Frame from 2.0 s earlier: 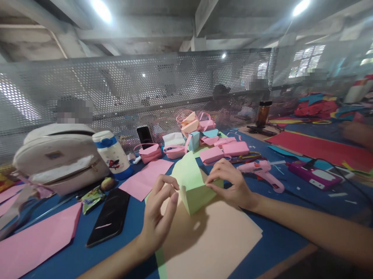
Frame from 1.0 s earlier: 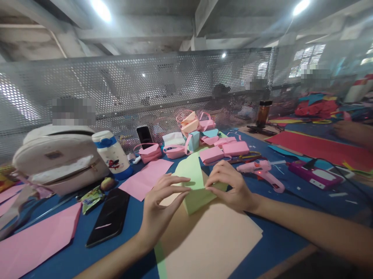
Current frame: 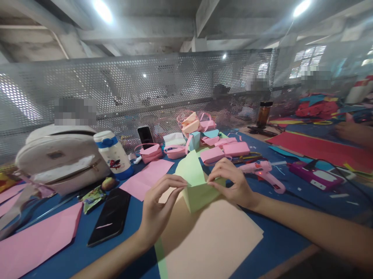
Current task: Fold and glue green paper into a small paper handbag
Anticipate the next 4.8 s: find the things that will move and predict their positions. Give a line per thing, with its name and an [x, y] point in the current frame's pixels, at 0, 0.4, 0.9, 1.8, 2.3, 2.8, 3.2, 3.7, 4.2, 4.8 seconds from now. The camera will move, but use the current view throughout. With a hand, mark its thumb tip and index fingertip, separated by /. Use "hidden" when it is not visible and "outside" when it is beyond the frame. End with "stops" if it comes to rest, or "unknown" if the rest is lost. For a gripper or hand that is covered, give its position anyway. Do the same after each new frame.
light green folded paper: [196, 184] [195, 183] [195, 183] [195, 183] [195, 184] [194, 185] [191, 189] [191, 189] [190, 191] [191, 193]
left hand: [181, 186]/[187, 190] [176, 187]/[169, 208] [177, 193]/[165, 212] outside/[222, 272] unknown
right hand: [208, 181]/[210, 184] [207, 181]/[209, 184] [207, 182]/[209, 184] [207, 182]/[209, 185] [207, 183]/[208, 185] [204, 190]/[205, 191] [202, 203]/[201, 202] [202, 201]/[201, 202] [203, 200]/[202, 200] [203, 198]/[204, 198]

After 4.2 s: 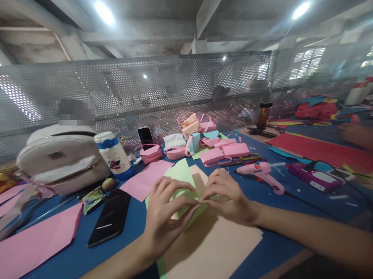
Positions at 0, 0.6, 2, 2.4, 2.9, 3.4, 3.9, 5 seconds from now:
light green folded paper: [190, 192] [191, 194] [195, 183] [194, 183] [194, 183] [193, 183] [194, 183] [196, 187]
left hand: [196, 199]/[199, 204] [194, 197]/[197, 203] [183, 198]/[181, 211] [191, 203]/[195, 210] [188, 206]/[180, 229] [183, 208]/[181, 227] [196, 223]/[200, 236] [262, 276]/[257, 270]
right hand: [202, 201]/[202, 201] [203, 198]/[203, 199] [207, 181]/[208, 183] [207, 181]/[208, 183] [207, 181]/[208, 184] [206, 181]/[207, 184] [207, 181]/[208, 184] [208, 184]/[209, 187]

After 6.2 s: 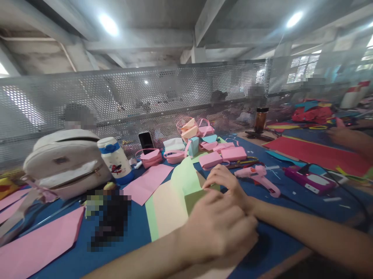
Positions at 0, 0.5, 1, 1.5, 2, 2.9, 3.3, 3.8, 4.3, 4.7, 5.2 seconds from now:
light green folded paper: [191, 184] [197, 194] [197, 192] [197, 192] [198, 191] [198, 192] [198, 190] [198, 186] stops
left hand: [249, 225]/[250, 223] [202, 188]/[205, 189] [199, 185]/[199, 189] [199, 186]/[197, 191] [196, 188]/[197, 192] [198, 188]/[198, 194] [197, 185]/[198, 192] [193, 179]/[191, 186] [189, 176]/[182, 190] [232, 246]/[230, 250] [203, 191]/[214, 184]
right hand: [206, 187]/[206, 190] [205, 186]/[206, 189] [204, 186]/[205, 187] [204, 188]/[205, 190] [204, 188]/[205, 190] [205, 189]/[205, 192] [204, 187]/[205, 190] [205, 182]/[206, 184] [207, 175]/[209, 179] [207, 177]/[208, 181] [207, 182]/[207, 186]

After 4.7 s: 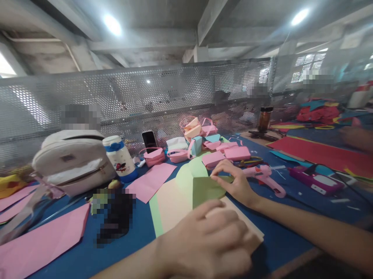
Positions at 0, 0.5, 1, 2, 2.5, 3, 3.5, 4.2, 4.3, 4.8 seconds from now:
left hand: [239, 243]/[237, 248] [209, 189]/[219, 182] [206, 186]/[207, 190] [205, 183]/[206, 188] [206, 184]/[199, 191] [204, 182]/[202, 187] [200, 181]/[199, 189] [195, 177]/[195, 182] [194, 177]/[194, 182] [203, 182]/[200, 188]
right hand: [213, 175]/[214, 179] [212, 180]/[212, 184] [209, 187]/[211, 188] [210, 185]/[211, 187] [209, 188]/[211, 191] [209, 184]/[212, 187] [209, 184]/[212, 187] [210, 179]/[212, 183] [211, 179]/[212, 182] [209, 183]/[212, 186]

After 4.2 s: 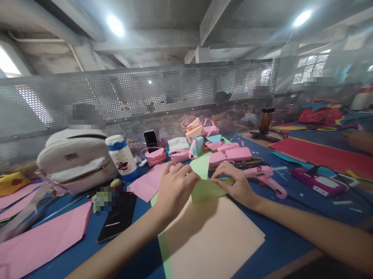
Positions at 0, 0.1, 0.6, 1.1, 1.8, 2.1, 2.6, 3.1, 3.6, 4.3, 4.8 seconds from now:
left hand: [196, 177]/[197, 181] [196, 176]/[195, 181] [205, 182]/[202, 187] [202, 179]/[197, 185] [198, 179]/[201, 186] [198, 180]/[198, 189] [200, 178]/[196, 185] [207, 188]/[201, 196] [204, 181]/[206, 182] [205, 180]/[204, 185] [202, 177]/[200, 183]

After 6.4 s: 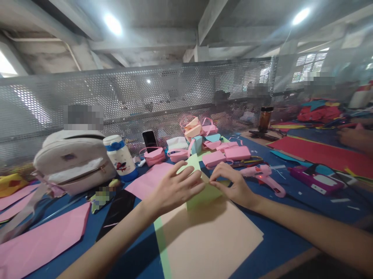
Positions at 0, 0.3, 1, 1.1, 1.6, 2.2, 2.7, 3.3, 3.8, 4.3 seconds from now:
light green folded paper: [202, 186] [200, 186] [203, 182] [201, 178] [194, 174] [197, 184] [201, 186] [196, 167] [198, 173] [207, 174]
left hand: [198, 181]/[199, 184] [188, 171]/[191, 174] [204, 187]/[206, 192] [209, 193]/[210, 198] [223, 213]/[216, 222] [257, 268]/[243, 266] [201, 182]/[205, 174] [201, 184]/[208, 180] [203, 203]/[210, 197] [192, 178]/[200, 162]
right hand: [210, 181]/[212, 185] [210, 180]/[212, 183] [211, 180]/[212, 184] [211, 180]/[213, 184] [211, 179]/[213, 184] [211, 180]/[213, 184] [210, 180]/[212, 184] [224, 159]/[212, 170] [212, 172]/[203, 178] [211, 186]/[200, 177]

